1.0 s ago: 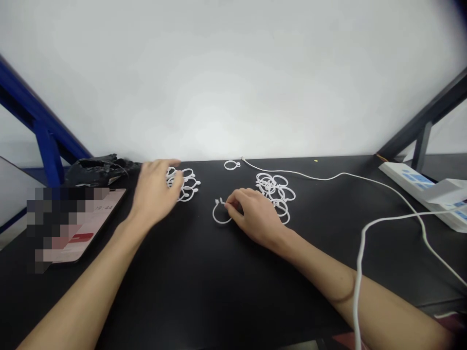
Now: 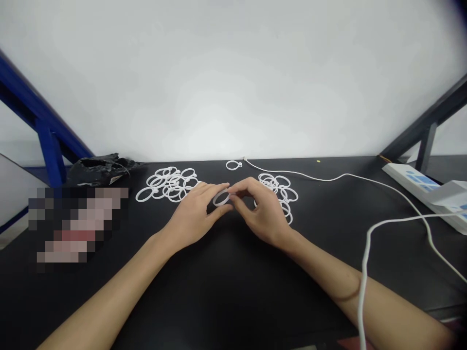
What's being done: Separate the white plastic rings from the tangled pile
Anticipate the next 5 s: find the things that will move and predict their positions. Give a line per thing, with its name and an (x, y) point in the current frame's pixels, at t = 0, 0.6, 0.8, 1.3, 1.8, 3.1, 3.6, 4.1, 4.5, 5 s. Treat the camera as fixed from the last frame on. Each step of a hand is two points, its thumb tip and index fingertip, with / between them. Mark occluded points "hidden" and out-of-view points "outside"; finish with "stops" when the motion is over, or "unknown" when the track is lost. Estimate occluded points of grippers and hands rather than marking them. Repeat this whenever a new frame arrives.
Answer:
white plastic ring: (222, 197) (226, 202) (226, 203) (205, 184) (171, 174) hidden hidden hidden hidden hidden
white plastic ring: hidden hidden hidden hidden hidden (232, 202) (231, 204) (208, 184) (190, 183) hidden
left hand: (230, 204)/(229, 186) (235, 210)/(230, 194) (236, 212)/(230, 195) (211, 185)/(208, 173) (180, 172)/(173, 163) (238, 213)/(237, 189) (240, 216)/(236, 201) (213, 190)/(210, 175) (193, 188)/(195, 174) (197, 192)/(203, 177)
right hand: (234, 197)/(229, 194) (231, 197)/(229, 198) (232, 197)/(232, 203) (232, 194)/(232, 184) (260, 185)/(266, 180) (234, 197)/(234, 196) (238, 193)/(235, 199) (247, 180)/(246, 173) (255, 184)/(260, 176) (257, 187)/(258, 187)

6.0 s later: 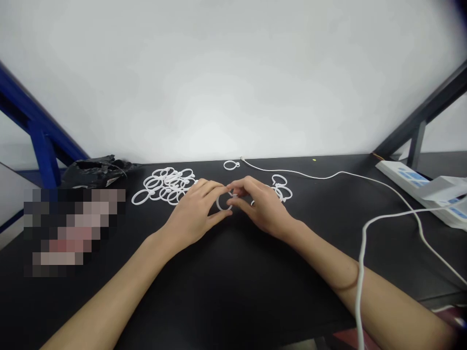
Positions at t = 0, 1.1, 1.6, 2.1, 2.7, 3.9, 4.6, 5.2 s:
white plastic ring: (225, 200) (199, 186) hidden hidden hidden (200, 188) stops
white plastic ring: hidden (247, 185) (236, 187) (221, 199) (227, 206) hidden hidden hidden
white plastic ring: hidden hidden hidden hidden hidden (267, 198) (235, 201) (230, 203)
left hand: (230, 209)/(233, 191) (205, 190)/(204, 177) (210, 196)/(211, 176) (229, 205)/(228, 188) (235, 210)/(230, 200) (162, 199)/(159, 180) (245, 208)/(241, 189) (240, 213)/(232, 194)
right hand: (230, 201)/(229, 190) (242, 192)/(250, 182) (244, 191)/(242, 189) (232, 198)/(226, 194) (231, 196)/(229, 200) (259, 204)/(255, 203) (239, 193)/(241, 197) (241, 191)/(237, 192)

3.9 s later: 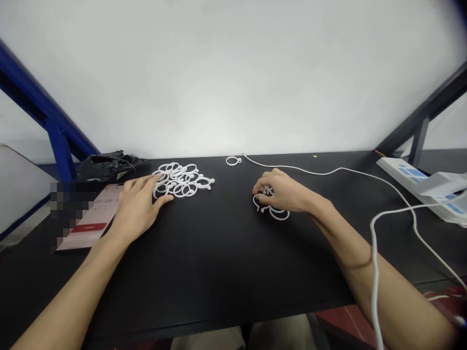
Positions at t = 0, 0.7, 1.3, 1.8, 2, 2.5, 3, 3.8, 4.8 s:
white plastic ring: (267, 192) (236, 194) (232, 196) (233, 201) (233, 201) (174, 179) hidden hidden hidden
white plastic ring: hidden hidden hidden hidden hidden hidden (249, 186) (232, 195) (211, 192)
left hand: (169, 192)/(165, 174) (245, 200)/(242, 183) (241, 204)/(234, 187) (243, 209)/(235, 195) (243, 209)/(235, 196) (192, 190)/(182, 181) (185, 202)/(182, 180) (238, 200)/(234, 184) (218, 197)/(217, 182)
right hand: (259, 197)/(255, 197) (240, 186)/(242, 190) (242, 185)/(238, 186) (235, 191)/(237, 198) (234, 192)/(236, 197) (250, 191)/(260, 191) (247, 191)/(236, 178) (232, 190)/(237, 193) (237, 186)/(239, 182)

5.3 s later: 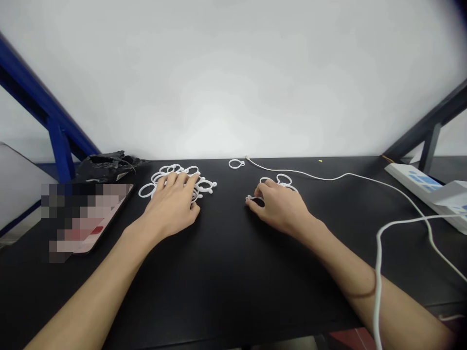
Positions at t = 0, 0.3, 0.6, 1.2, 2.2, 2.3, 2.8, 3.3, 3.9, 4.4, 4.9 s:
white plastic ring: (255, 201) (255, 202) (240, 202) (232, 205) (204, 190) (204, 190) (207, 194) hidden hidden hidden hidden
white plastic ring: hidden hidden (266, 182) (266, 182) (267, 182) (267, 183) (237, 182) (227, 198) (204, 173) (202, 174) hidden
white plastic ring: hidden hidden hidden hidden hidden hidden hidden hidden hidden (280, 180) (266, 173)
left hand: (195, 199)/(197, 175) (205, 199)/(210, 175) (232, 209)/(229, 185) (236, 211)/(234, 190) (207, 194)/(204, 178) (207, 195)/(206, 177) (213, 196)/(213, 175) (234, 206)/(234, 188) (212, 177)/(202, 170) (210, 171)/(198, 168) (235, 198)/(234, 190)
right hand: (250, 199)/(259, 199) (250, 201)/(249, 197) (239, 198)/(239, 194) (233, 199)/(234, 198) (261, 187)/(265, 185) (262, 187)/(264, 185) (248, 188)/(242, 187) (240, 198)/(234, 199) (262, 177)/(267, 169) (276, 179)/(279, 181) (267, 177)/(267, 181)

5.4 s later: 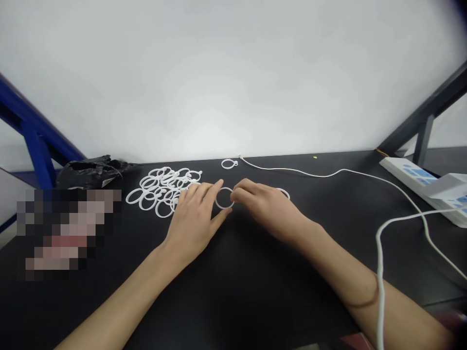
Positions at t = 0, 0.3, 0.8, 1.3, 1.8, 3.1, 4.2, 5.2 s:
white plastic ring: (224, 198) (223, 200) (229, 206) (205, 187) (205, 182) stops
white plastic ring: hidden hidden hidden hidden (265, 195) (223, 199) (227, 201) (191, 189)
white plastic ring: hidden hidden hidden hidden hidden (235, 213) (232, 214) (224, 207)
left hand: (228, 206)/(225, 183) (228, 207)/(224, 183) (231, 213)/(235, 196) (210, 193)/(206, 178) (205, 187)/(199, 169) (221, 192)/(222, 199) (235, 209)/(232, 195) (204, 185)/(203, 176)
right hand: (244, 200)/(232, 202) (231, 202)/(224, 198) (232, 201)/(235, 208) (248, 179)/(251, 181) (260, 186)/(270, 185) (231, 207)/(228, 207) (231, 191)/(238, 198) (231, 201)/(232, 203)

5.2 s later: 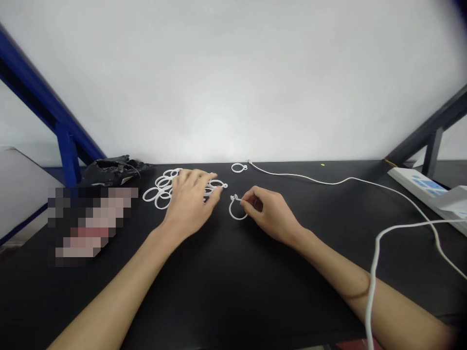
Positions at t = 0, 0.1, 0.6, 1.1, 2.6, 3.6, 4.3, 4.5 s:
white plastic ring: (238, 209) (240, 204) (242, 207) (237, 207) (235, 197) (216, 200) stops
left hand: (219, 187)/(217, 178) (235, 196)/(232, 190) (247, 207)/(242, 213) (249, 214)/(247, 196) (248, 207)/(238, 188) (253, 231)/(255, 220) (249, 233)/(253, 223) (249, 234)/(252, 222)
right hand: (244, 203)/(244, 205) (245, 200)/(247, 203) (243, 197)/(246, 202) (243, 199)/(247, 203) (248, 192)/(246, 185) (250, 200)/(251, 192) stops

